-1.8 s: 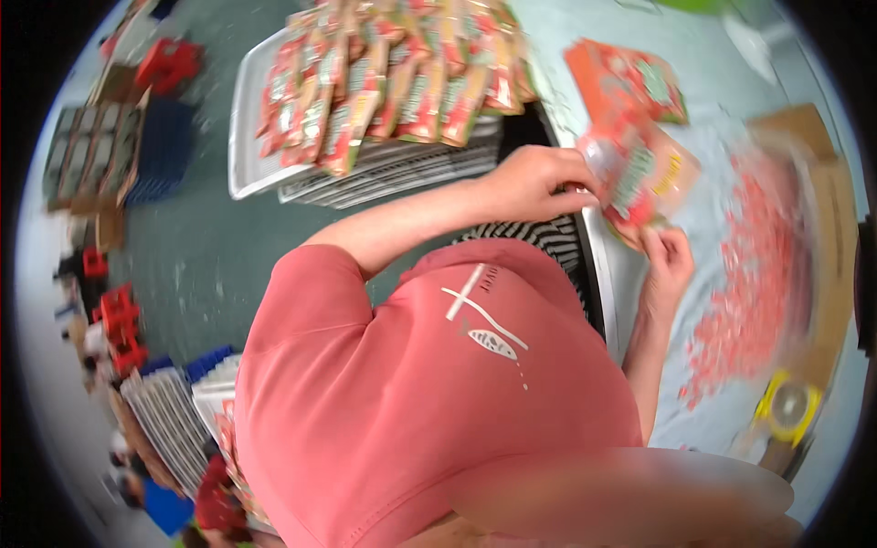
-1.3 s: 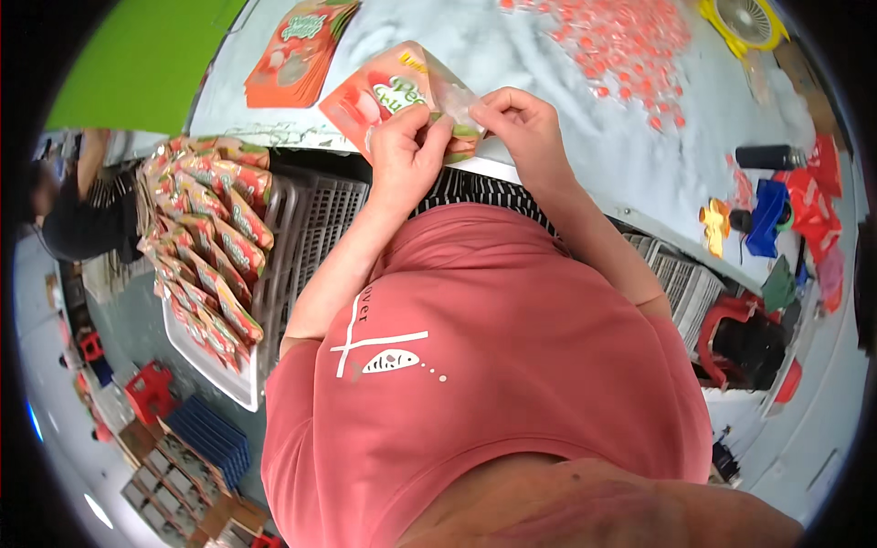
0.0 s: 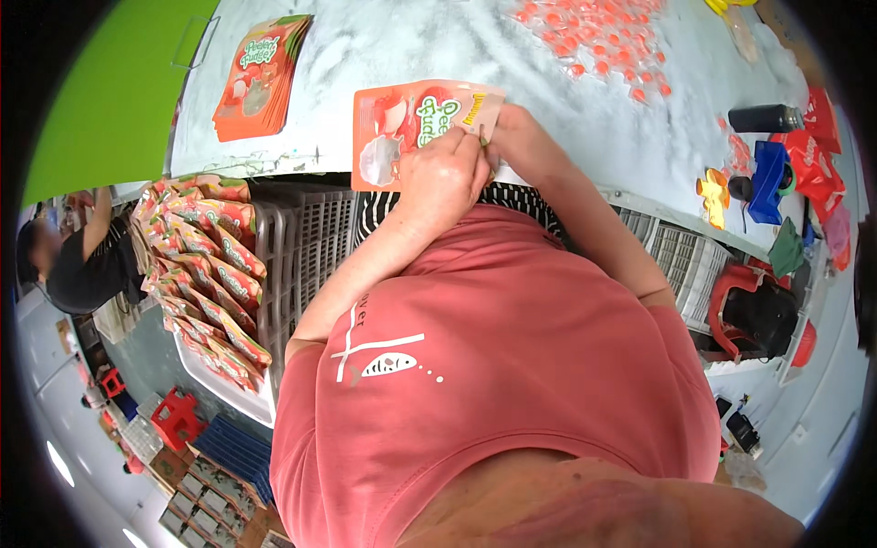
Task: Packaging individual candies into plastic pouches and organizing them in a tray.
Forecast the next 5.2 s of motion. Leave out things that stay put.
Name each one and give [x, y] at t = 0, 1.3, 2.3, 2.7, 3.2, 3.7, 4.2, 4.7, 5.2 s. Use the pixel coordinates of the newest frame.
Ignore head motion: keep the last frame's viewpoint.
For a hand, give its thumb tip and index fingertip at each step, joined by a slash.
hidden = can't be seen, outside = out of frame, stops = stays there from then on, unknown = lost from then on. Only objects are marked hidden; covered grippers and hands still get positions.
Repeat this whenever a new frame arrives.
orange printed candy pouch: [418, 126] [618, 98] [385, 191] [324, 177] [338, 194] [334, 199] [331, 203] [351, 194] [386, 183]
filled orange candy pouch: [192, 365] [192, 365] [192, 365] [192, 365] [197, 332] [190, 320] [194, 322] [228, 359] [209, 343]
left hand: [480, 153]/[470, 153] [503, 183]/[517, 178] [402, 226]/[361, 164] [232, 259]/[207, 244] [195, 346]/[195, 350] [174, 320]/[176, 321] [181, 330]/[187, 329] [207, 364]/[206, 367] [195, 335]/[195, 328]
right hand: [472, 132]/[456, 130] [586, 88]/[573, 57] [371, 169]/[352, 169] [314, 150]/[313, 147] [323, 151]/[319, 167] [317, 166]/[320, 174] [315, 170]/[316, 177] [337, 149]/[330, 172] [389, 174]/[388, 164]

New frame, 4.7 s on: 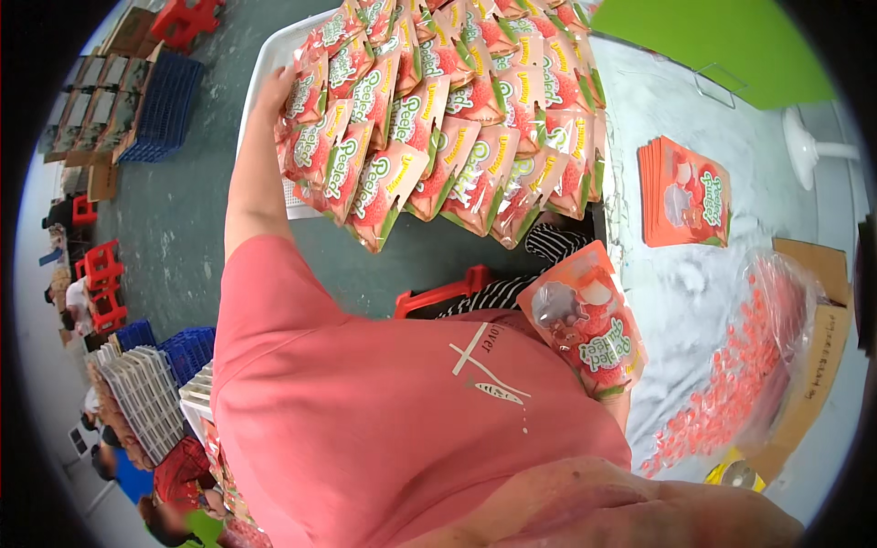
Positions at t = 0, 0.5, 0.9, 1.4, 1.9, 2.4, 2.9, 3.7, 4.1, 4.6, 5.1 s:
orange printed candy pouch: [586, 321] [586, 335] [606, 338] [585, 392] [583, 376] [567, 357] [555, 333] stops
filled orange candy pouch: [307, 89] [329, 64] hidden hidden hidden hidden hidden hidden hidden hidden hidden
left hand: [297, 62]/[289, 57] [341, 45]/[346, 39] [549, 116]/[568, 95] [574, 402]/[605, 393] [590, 363]/[597, 364] [571, 342]/[580, 342] [560, 316]/[563, 314] [556, 333]/[557, 328] stops
right hand: [630, 316]/[603, 292] [597, 345]/[600, 331] [597, 359]/[608, 338] [564, 404]/[571, 389] [657, 444]/[669, 447] [636, 423]/[657, 422] [644, 406]/[664, 406] [625, 400]/[637, 399] [622, 376]/[640, 371] [654, 370]/[674, 365] [656, 353]/[675, 345]

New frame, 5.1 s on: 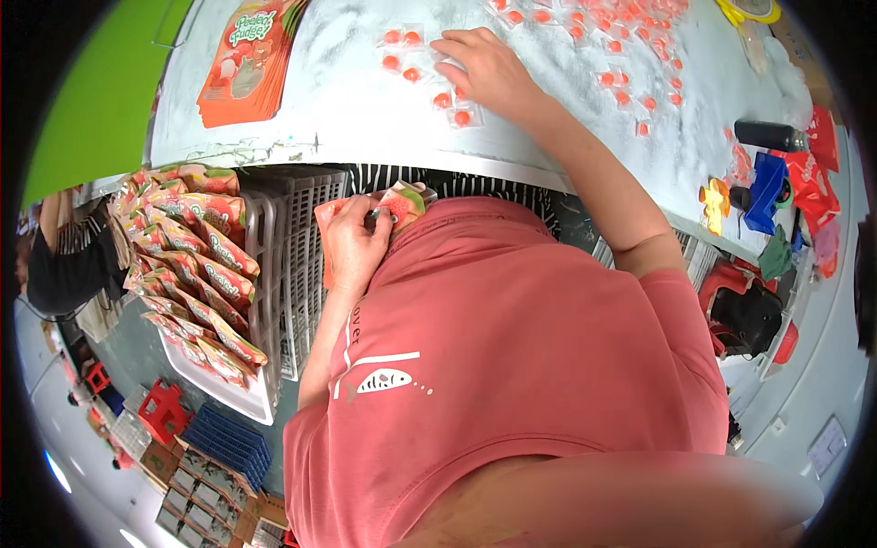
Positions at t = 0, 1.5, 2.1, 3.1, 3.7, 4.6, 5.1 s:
handful of wrapped red candies: hidden hidden hidden outside [495, 55] [493, 65] [424, 80]
handful of wrapped red candies: [401, 53] [340, 42] [349, 53] stops
right hand: [445, 68]/[436, 42] [365, 49]/[367, 5] [491, 73]/[492, 41] outside [521, 55]/[513, 27] [490, 86]/[489, 57] [451, 66]/[447, 39]

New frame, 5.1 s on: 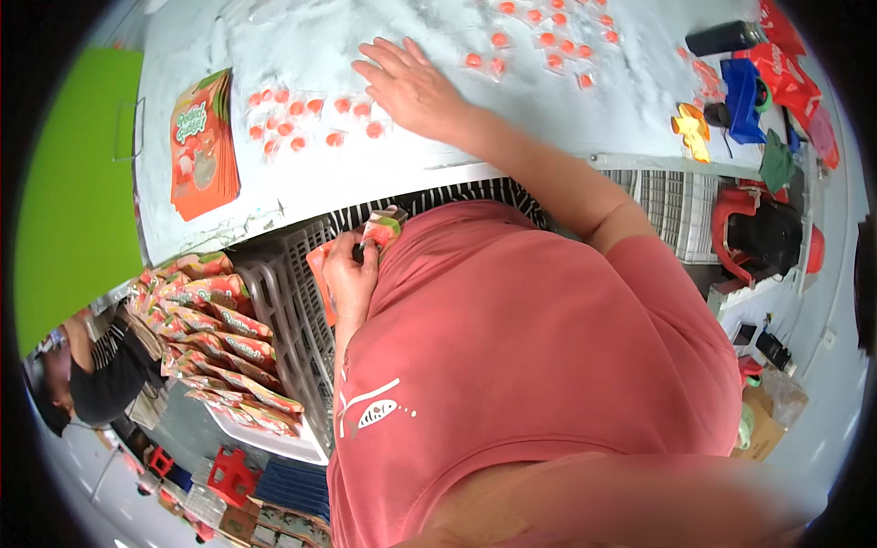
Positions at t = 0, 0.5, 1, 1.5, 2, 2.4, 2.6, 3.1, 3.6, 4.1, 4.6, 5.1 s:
orange printed candy pouch: [369, 237] [370, 234] [367, 236] [372, 238] [370, 242] [361, 247] [343, 256] [346, 265] [303, 255] [292, 174] [292, 160] [241, 192]
handful of wrapped red candies: [352, 118] [350, 122] [350, 122] [350, 122] [342, 120] [353, 120] [352, 127] [351, 137] [356, 81] [243, 63] [281, 107] [246, 190]
left hand: [367, 242]/[362, 242] [367, 238]/[362, 239] [366, 240]/[360, 240] [371, 238]/[364, 238] [370, 242]/[363, 241] [358, 248]/[354, 246] [334, 261]/[329, 256] [330, 271]/[323, 267] [294, 261]/[281, 257] [277, 176]/[267, 171] [275, 157]/[265, 154] [234, 217]/[222, 210]
right hand: [373, 94]/[358, 70] [495, 65]/[474, 45] [493, 57]/[476, 36] [405, 98]/[398, 57] [335, 156]/[322, 93] [342, 133]/[331, 112] [352, 134]/[335, 111] [332, 157]/[315, 131] [331, 84]/[334, 81] [227, 39]/[225, 54] [253, 62]/[245, 73] [276, 74]/[259, 48]

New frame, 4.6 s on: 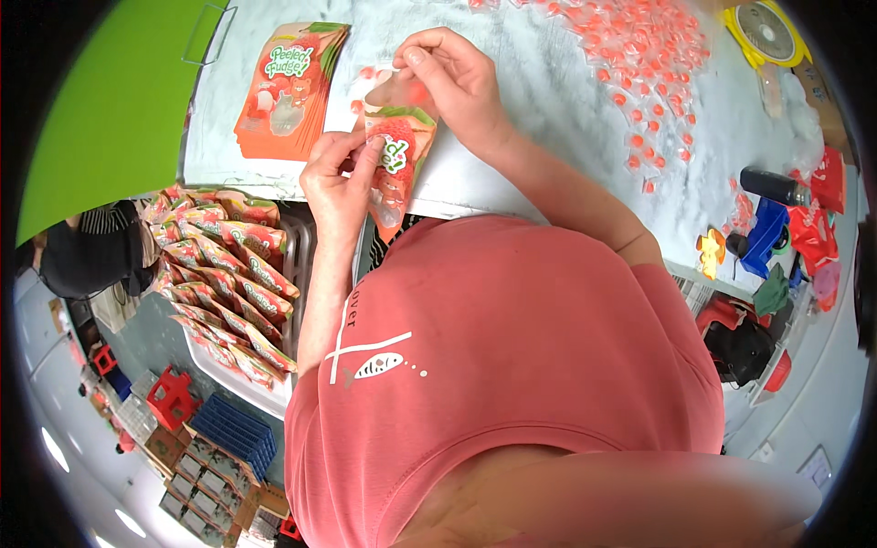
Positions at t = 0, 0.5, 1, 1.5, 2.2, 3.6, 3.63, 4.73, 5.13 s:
orange printed candy pouch: [395, 153] [340, 166] [320, 193] [326, 187] [332, 184] [399, 137] [401, 135] [434, 129] [434, 120]
handful of wrapped red candies: [404, 99] [345, 165] [325, 191] [331, 187] [335, 187] hidden hidden hidden hidden
handful of wrapped red candies: [375, 88] [375, 88] [388, 122] [391, 119] [413, 127] [448, 71] [446, 76] [444, 82] [439, 86]
left hand: [379, 143]/[371, 135] [324, 186]/[315, 175] [308, 215]/[298, 209] [314, 211]/[304, 203] [317, 210]/[306, 202] [376, 134]/[371, 123] [379, 131]/[375, 120] [409, 120]/[403, 112] [408, 126]/[403, 116]
right hand: [414, 52]/[394, 55] [419, 69]/[412, 33] [375, 148]/[346, 104] [380, 140]/[369, 123] [400, 145]/[388, 128] [455, 79]/[452, 65] [463, 90]/[452, 69] [437, 34]/[418, 33] [465, 100]/[463, 66]

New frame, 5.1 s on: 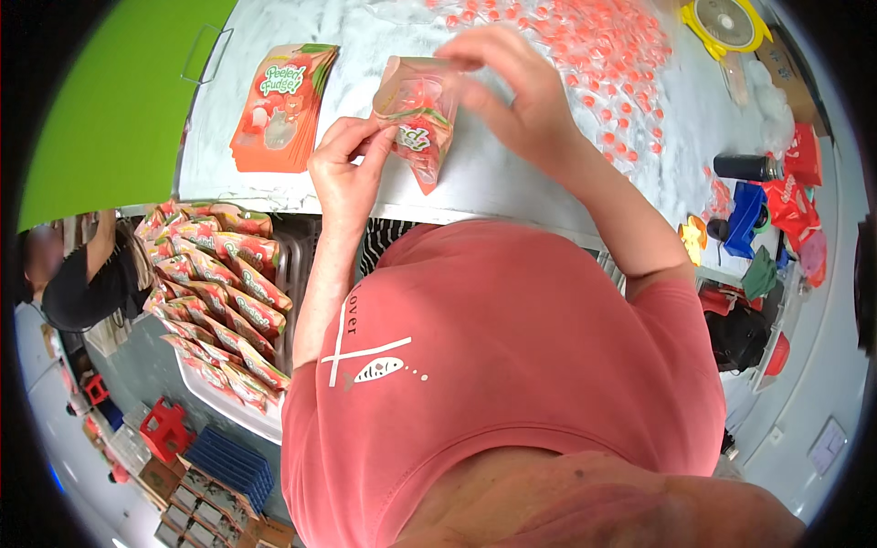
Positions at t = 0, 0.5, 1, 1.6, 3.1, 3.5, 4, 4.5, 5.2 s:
orange printed candy pouch: [417, 126] [419, 141] [440, 180] [423, 164] [450, 206] [460, 171] [426, 166] [294, 272] [245, 380]
handful of wrapped red candies: [421, 96] [431, 130] [435, 143] [439, 158] hidden hidden hidden hidden hidden
left hand: [393, 133]/[389, 123] [382, 128]/[382, 106] [421, 162]/[430, 152] [386, 164]/[395, 151] [431, 178]/[436, 176] [416, 190]/[416, 166] [372, 188]/[379, 183] [267, 313]/[267, 299] [243, 396]/[240, 394]
right hand: [444, 97]/[442, 69] [467, 161]/[458, 152] [449, 210]/[452, 189] [469, 156]/[468, 137] [457, 181]/[471, 169] [476, 162]/[478, 162] [472, 136]/[464, 132] [387, 213]/[363, 208] [387, 218]/[379, 218]

